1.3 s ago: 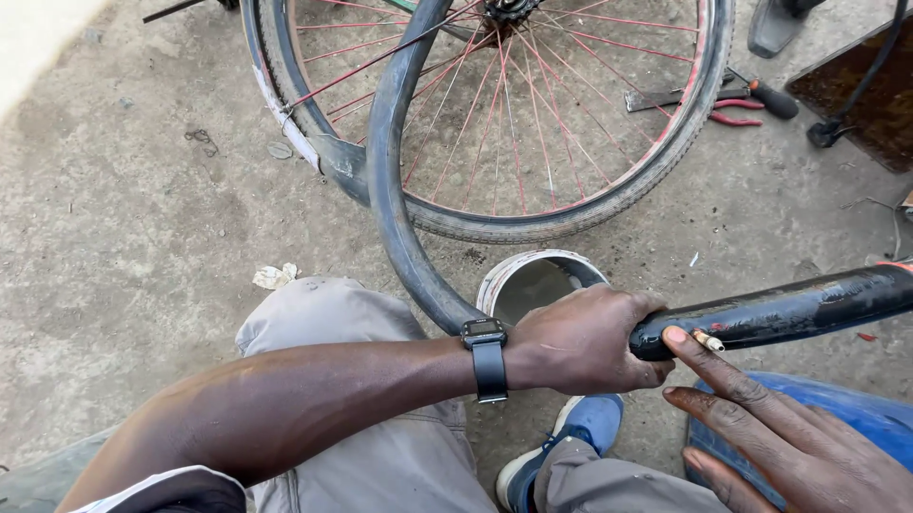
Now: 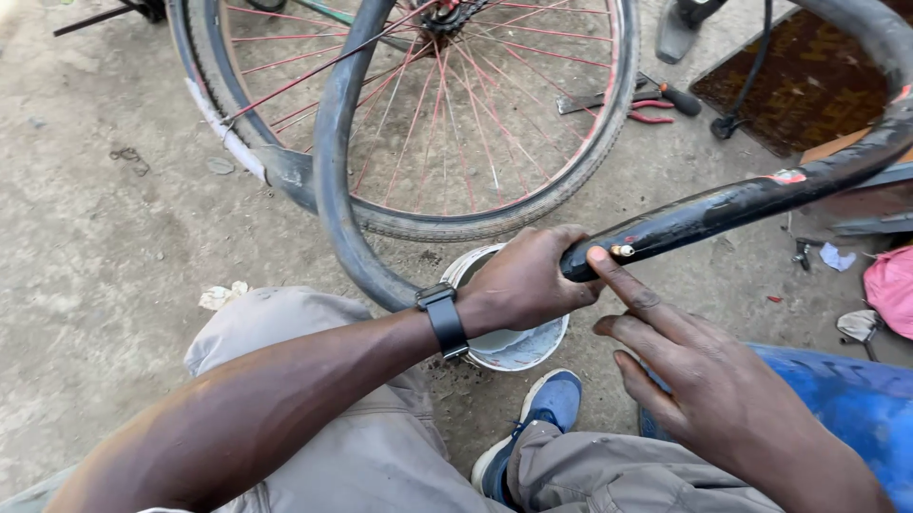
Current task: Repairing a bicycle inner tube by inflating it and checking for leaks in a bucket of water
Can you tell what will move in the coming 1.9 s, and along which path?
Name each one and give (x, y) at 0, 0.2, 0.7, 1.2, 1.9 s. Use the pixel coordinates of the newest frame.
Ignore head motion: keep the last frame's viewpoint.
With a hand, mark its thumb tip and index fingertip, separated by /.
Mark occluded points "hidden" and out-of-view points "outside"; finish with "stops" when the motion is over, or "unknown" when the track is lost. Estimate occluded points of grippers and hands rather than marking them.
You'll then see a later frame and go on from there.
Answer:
black bicycle inner tube: (622, 244) (621, 248) (637, 264) (629, 291) (627, 295)
left hand: (602, 286)/(583, 275) (600, 290)/(581, 280) (624, 316)/(609, 303) (622, 341)/(604, 335) (625, 347)/(609, 341)
right hand: (616, 364)/(601, 351) (633, 372)/(607, 352) (780, 227)/(684, 234) (763, 222)/(715, 231) (761, 221)/(718, 238)

